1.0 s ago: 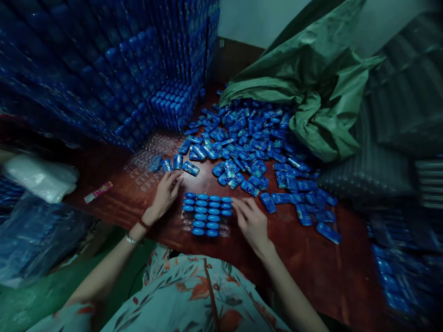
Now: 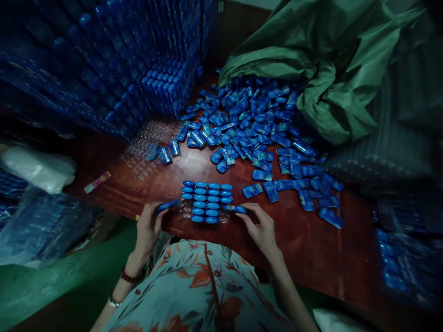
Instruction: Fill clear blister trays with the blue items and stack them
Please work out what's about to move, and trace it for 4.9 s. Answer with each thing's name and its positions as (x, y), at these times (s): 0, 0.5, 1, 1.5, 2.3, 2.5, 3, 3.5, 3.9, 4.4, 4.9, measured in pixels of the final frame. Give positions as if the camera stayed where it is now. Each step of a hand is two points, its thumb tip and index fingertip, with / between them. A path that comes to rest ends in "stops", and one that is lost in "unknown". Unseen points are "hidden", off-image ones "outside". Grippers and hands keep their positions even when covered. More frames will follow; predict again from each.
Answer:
small blue packet: (167, 206) (182, 202) (186, 197) stops
small blue packet: (235, 209) (225, 210) (225, 206) stops
small blue packet: (224, 165) (224, 165) (224, 165) (203, 177) (162, 200) (174, 209) (179, 206) (184, 204) stops
small blue packet: (252, 191) (252, 191) (252, 191) (248, 197) (228, 215) (224, 217) stops
small blue packet: (165, 156) (165, 156) (165, 156) (165, 156) (165, 156) (165, 156) (165, 156) (165, 156) (165, 156) (177, 160) (155, 209)
small blue packet: (174, 148) (174, 148) (174, 148) (174, 148) (174, 148) (174, 148) (174, 148) (174, 148) (174, 148) (191, 160) (235, 228)
left hand: (164, 210)/(165, 204) (177, 210)/(188, 202) (181, 195)/(191, 186) (226, 165)/(231, 162) (156, 205)/(151, 199) (170, 211)/(173, 206) (185, 214)/(188, 215) (177, 170)/(179, 161) (171, 171)/(172, 160) (180, 163)/(177, 150) (164, 209)/(159, 203)
right hand: (241, 214)/(241, 208) (234, 215)/(223, 212) (253, 204)/(243, 194) (242, 201)/(245, 194) (239, 222)/(226, 211) (237, 222)/(224, 213) (227, 219)/(218, 217) (205, 167)/(192, 164) (192, 162)/(181, 162) (195, 166)/(191, 153) (243, 223)/(244, 214)

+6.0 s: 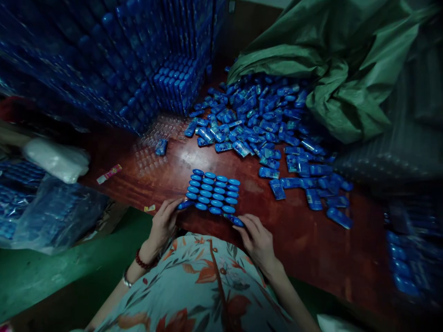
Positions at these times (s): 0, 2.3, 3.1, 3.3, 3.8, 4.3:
clear blister tray with blue items: (212, 195) (166, 61) (170, 57) stops
left hand: (176, 210)/(183, 201) (166, 62)/(149, 57) (204, 162)/(198, 148) (202, 153)/(194, 139) (206, 122)/(197, 113) (215, 153)/(214, 144)
right hand: (238, 226)/(236, 218) (187, 19)/(191, 18) (215, 75)/(215, 69) (208, 72)/(211, 62) (200, 102)/(201, 97) (223, 139)/(218, 139)

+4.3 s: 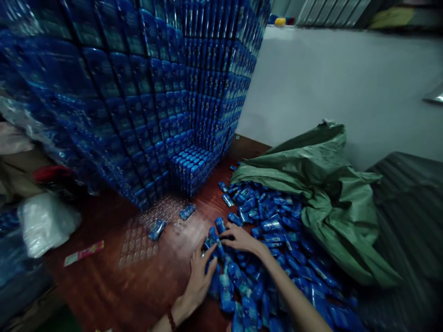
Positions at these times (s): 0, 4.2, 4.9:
green woven sack: (324, 189) (272, 170) (275, 171)
left hand: (211, 253)/(212, 240) (268, 183)/(272, 160) (270, 173)/(267, 170)
right hand: (222, 236)/(217, 234) (294, 163)/(282, 161) (274, 172)/(267, 157)

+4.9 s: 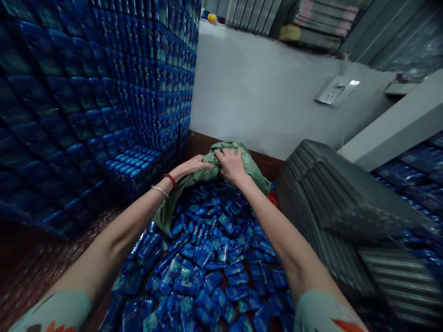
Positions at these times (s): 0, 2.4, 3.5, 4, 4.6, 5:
clear blister tray: hidden (11, 308) (11, 308) (57, 330) outside outside
green woven sack: (221, 166) (228, 187) stops
left hand: (214, 169)/(214, 166) (111, 292)/(112, 284) outside outside outside outside/(96, 318)
right hand: (220, 168)/(213, 153) (248, 175)/(260, 155) outside outside outside outside/(136, 313)

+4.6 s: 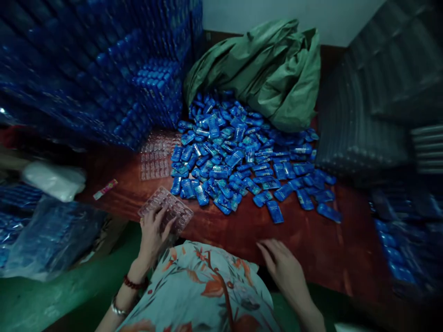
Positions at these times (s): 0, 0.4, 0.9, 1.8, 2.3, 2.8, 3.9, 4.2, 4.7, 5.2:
clear blister tray: (166, 209) (170, 207) (168, 201) (190, 209) (190, 209) (193, 211) (200, 217) stops
small blue packet: hidden hidden hidden (195, 176) (201, 191) (199, 192) (198, 198) stops
small blue packet: hidden hidden hidden hidden (190, 169) (188, 190) (190, 199) stops
small blue packet: hidden hidden hidden hidden hidden (189, 175) (189, 175) (186, 181) (162, 200) (186, 207)
small blue packet: hidden hidden hidden hidden hidden hidden hidden (201, 173) (207, 179) (206, 207)
left hand: (173, 218)/(169, 204) (177, 199)/(171, 184) (178, 197)/(177, 179) (190, 185)/(187, 168) (192, 175)/(193, 164) (184, 194)/(190, 191) (191, 178)/(194, 171) (185, 184)/(187, 179) (164, 205)/(167, 197) (182, 214)/(190, 205)
right hand: (256, 250)/(253, 247) (196, 197)/(193, 180) (201, 188)/(197, 169) (203, 182)/(202, 173) (210, 194)/(209, 192) (207, 197)/(206, 193) (202, 177)/(203, 170) (204, 178)/(201, 171) (208, 183)/(207, 176) (213, 211)/(208, 207)

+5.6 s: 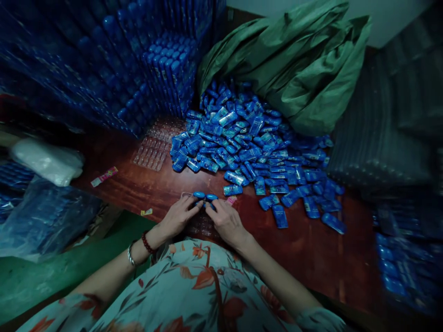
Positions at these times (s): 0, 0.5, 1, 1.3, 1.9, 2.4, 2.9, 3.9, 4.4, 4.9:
clear blister tray: (204, 213) (200, 216) (200, 216) (200, 216) (188, 210) (200, 208) (206, 203) stops
small blue packet: (210, 165) (208, 165) (188, 174) (175, 213) (177, 209) (193, 204) (194, 195) stops
small blue packet: (233, 190) (232, 190) (238, 200) (228, 217) (199, 209) (205, 206) (212, 202) stops
small blue packet: hidden hidden (193, 166) (193, 166) (193, 166) (193, 166) (193, 166) (195, 206) (197, 207) (200, 208)
small blue packet: hidden hidden (225, 179) (225, 179) (225, 179) (225, 179) (224, 177) (211, 211) stops
left hand: (196, 211)/(206, 204) (210, 167)/(203, 157) (186, 178)/(189, 170) (172, 215)/(175, 210) (170, 215)/(176, 202) (189, 211)/(198, 201) (199, 171)/(193, 161) (187, 214)/(197, 208) (202, 211)/(203, 212) (188, 198)/(190, 186)
right hand: (210, 210)/(204, 206) (232, 186)/(242, 181) (243, 202)/(243, 200) (232, 221)/(229, 213) (209, 216)/(198, 212) (206, 210)/(199, 204) (227, 180)/(226, 172) (218, 217)/(212, 211) (215, 216)/(206, 213) (220, 221)/(207, 213)

